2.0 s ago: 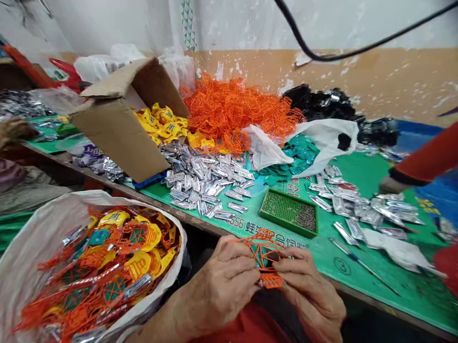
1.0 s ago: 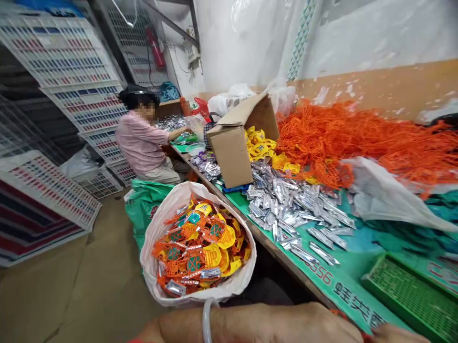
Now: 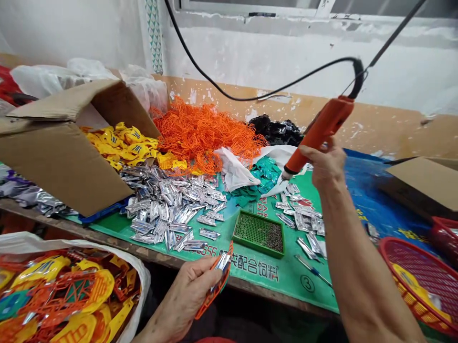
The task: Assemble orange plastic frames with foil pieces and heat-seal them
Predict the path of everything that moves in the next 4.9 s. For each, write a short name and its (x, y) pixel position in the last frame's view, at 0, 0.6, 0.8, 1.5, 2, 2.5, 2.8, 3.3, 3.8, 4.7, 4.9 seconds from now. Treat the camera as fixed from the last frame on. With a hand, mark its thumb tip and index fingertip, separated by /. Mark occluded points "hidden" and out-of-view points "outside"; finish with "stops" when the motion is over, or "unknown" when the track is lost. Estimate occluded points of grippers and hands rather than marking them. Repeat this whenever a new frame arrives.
orange plastic frame with teal centre: (217, 281) (223, 280) (228, 278) (229, 275) (227, 275) (228, 275) (228, 276) (229, 275) (229, 275) (227, 281) (230, 279)
orange electric screwdriver: (318, 133) (302, 172) (293, 177) (284, 180) (284, 179) (308, 186) (299, 209) (294, 211) (302, 211) (331, 175) (306, 182)
left hand: (230, 268)/(236, 279) (237, 264)/(245, 276) (239, 264)/(245, 277) (238, 262)/(244, 276) (241, 262)/(246, 273) (241, 263)/(247, 267) (240, 267)/(250, 260) (241, 266)/(251, 259) (241, 269)/(248, 274) (235, 259)/(240, 260) (237, 259)/(239, 264)
right hand: (300, 144)/(315, 134) (269, 184)/(278, 165) (263, 185)/(275, 169) (259, 188)/(268, 175) (258, 189)/(267, 175) (279, 197)/(289, 177) (275, 220)/(290, 198) (267, 225)/(282, 186) (265, 227)/(281, 194) (282, 190)/(295, 170) (272, 191)/(281, 179)

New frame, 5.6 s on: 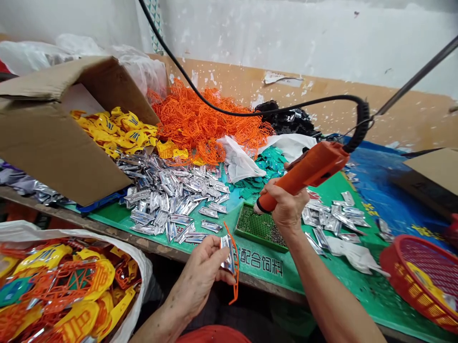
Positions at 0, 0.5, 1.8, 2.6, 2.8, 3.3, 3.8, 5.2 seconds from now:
orange plastic frame with teal centre: (233, 264) (233, 265) (240, 267) (240, 271) (242, 270) (248, 265) (210, 264) (199, 246)
orange electric screwdriver: (302, 176) (300, 175) (347, 212) (350, 231) (357, 237) (348, 200) (343, 177) (343, 177)
left hand: (237, 246)/(231, 250) (238, 247)/(236, 247) (238, 244)/(236, 251) (236, 251)/(236, 253) (238, 250)/(236, 253) (237, 244)/(233, 248) (206, 259)/(206, 244) (193, 265)/(204, 266)
right hand: (267, 183)/(274, 184) (266, 183)/(275, 172) (276, 232)/(293, 187) (248, 249)/(257, 232) (248, 248)/(259, 231) unknown

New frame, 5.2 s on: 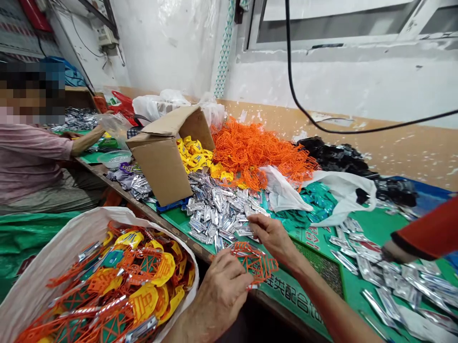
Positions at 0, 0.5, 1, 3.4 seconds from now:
orange plastic frame with teal centre: (252, 264) (257, 272) (254, 272) hidden
left hand: (246, 280)/(256, 285) (249, 289)/(255, 298) (243, 296)/(246, 297) unknown
right hand: (250, 223)/(244, 222) (256, 234)/(251, 234) (250, 215)/(248, 214) (134, 196)/(139, 190)

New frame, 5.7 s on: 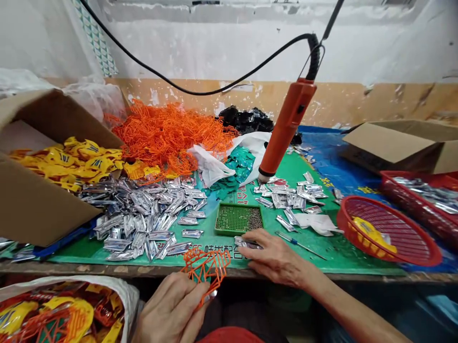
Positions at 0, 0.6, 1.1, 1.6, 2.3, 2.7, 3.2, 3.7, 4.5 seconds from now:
orange plastic frame with teal centre: (206, 267) (208, 257) (210, 260) (199, 275) (185, 274) (186, 271) (187, 266) (187, 266) (203, 257)
handful of silver pieces: (248, 244) (248, 249) (247, 251) (256, 249) stops
single silver piece: hidden hidden hidden (241, 263) (199, 257) (204, 252) (205, 254) (199, 268) (204, 276)
left hand: (196, 298)/(213, 291) (202, 280)/(216, 274) (204, 285)/(216, 282) (190, 275)/(194, 251) (179, 285)/(182, 257) (179, 281)/(180, 246) (186, 284)/(183, 251) (186, 279)/(183, 245) (197, 279)/(209, 274)
right hand: (253, 259)/(237, 252) (258, 259)/(255, 256) (258, 257)/(261, 264) (237, 249)/(247, 262) (203, 263)/(196, 265) (199, 259)/(203, 248) (204, 261)/(208, 259) (196, 273)/(201, 274) (218, 275)/(213, 274)

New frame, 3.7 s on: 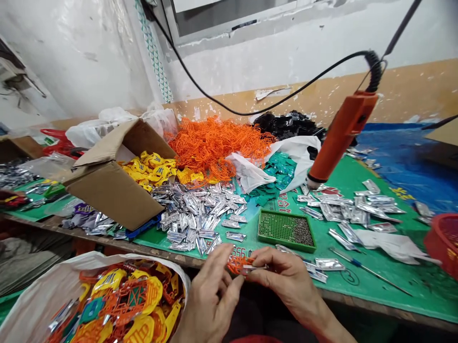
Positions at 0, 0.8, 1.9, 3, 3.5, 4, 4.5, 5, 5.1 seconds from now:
orange plastic frame with teal centre: (240, 265) (254, 259) (255, 270) (258, 267) (257, 279) (258, 281) (252, 254) (252, 252) (252, 257)
orange electric screwdriver: (340, 138) (340, 138) (340, 138) (340, 138) (340, 138) (340, 138) (423, 121) (319, 158) (308, 162)
single silver piece: (252, 269) (257, 277) (259, 302) hidden hidden (262, 276) (251, 254) stops
left hand: (239, 276)/(235, 245) (249, 279)/(262, 277) (254, 300)/(262, 295) (246, 290)/(258, 286) (253, 295)/(255, 311) (264, 284)/(275, 301) (253, 259)/(262, 267) (255, 254)/(262, 262) (254, 255)/(263, 260)
right hand: (250, 272)/(254, 275) (271, 279)/(267, 277) (275, 297)/(267, 286) (281, 294)/(271, 288) (263, 297)/(267, 298) (261, 276)/(257, 267) (397, 139)/(424, 110) (292, 168)/(296, 154) (282, 174)/(288, 159)

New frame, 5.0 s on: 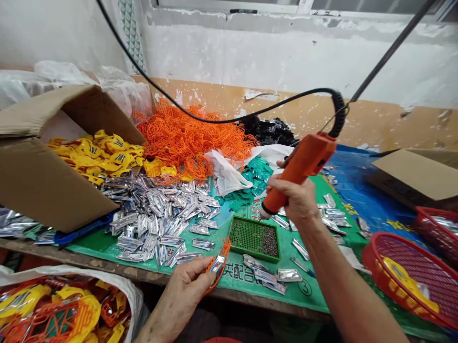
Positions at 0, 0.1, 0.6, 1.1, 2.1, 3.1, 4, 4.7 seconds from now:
orange plastic frame with teal centre: (217, 267) (216, 274) (219, 278) (223, 277) (224, 279) (224, 277) (223, 277) (222, 279)
orange electric screwdriver: (297, 173) (285, 176) (278, 183) (277, 183) (282, 183) (279, 183) (316, 180) (306, 204)
single silver piece: (217, 265) (216, 267) (221, 266) (224, 268) stops
left hand: (219, 270)/(226, 278) (218, 273)/(228, 276) (226, 271)/(234, 277) (228, 274)/(237, 283) (234, 276)/(241, 280) (232, 276)/(241, 278) (229, 276)/(238, 277) (229, 281)/(240, 276)
right hand: (270, 180)/(276, 165) (259, 184)/(267, 168) (256, 189)/(262, 178) (253, 191)/(258, 181) (259, 191)/(264, 181) (255, 191)/(260, 187) (273, 198)/(279, 176) (255, 227)/(265, 193)

